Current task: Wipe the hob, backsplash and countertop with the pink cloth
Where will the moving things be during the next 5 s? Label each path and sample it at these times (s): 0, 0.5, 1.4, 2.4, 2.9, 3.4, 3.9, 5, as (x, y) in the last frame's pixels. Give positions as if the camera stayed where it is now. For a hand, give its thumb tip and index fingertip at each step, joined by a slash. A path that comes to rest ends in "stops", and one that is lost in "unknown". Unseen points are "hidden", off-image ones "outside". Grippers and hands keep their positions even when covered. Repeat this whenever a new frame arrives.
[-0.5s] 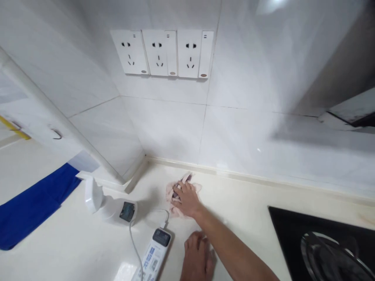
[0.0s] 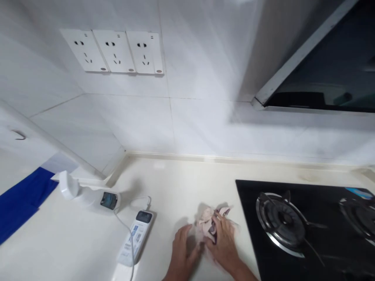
pink cloth: (212, 224) (212, 249) (214, 199) (206, 233) (210, 238) (211, 239) (212, 246) (208, 253)
left hand: (196, 246)/(192, 227) (199, 233)/(198, 230) (184, 197)/(190, 190) (185, 230)/(183, 213) (177, 240)/(178, 233) (191, 223)/(198, 208) (188, 210)/(188, 211) (171, 248)/(167, 255)
right hand: (208, 233)/(210, 216) (223, 242)/(216, 216) (240, 212)/(235, 181) (212, 217)/(214, 216) (238, 218)/(236, 219) (244, 241)/(241, 244) (244, 216)/(235, 214) (254, 271)/(253, 280)

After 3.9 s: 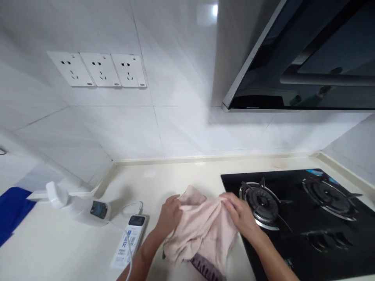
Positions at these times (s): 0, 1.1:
pink cloth: (201, 233) (199, 241)
left hand: (179, 207)/(179, 208) (165, 244)/(161, 253)
right hand: (224, 200)/(218, 200) (238, 246)/(239, 256)

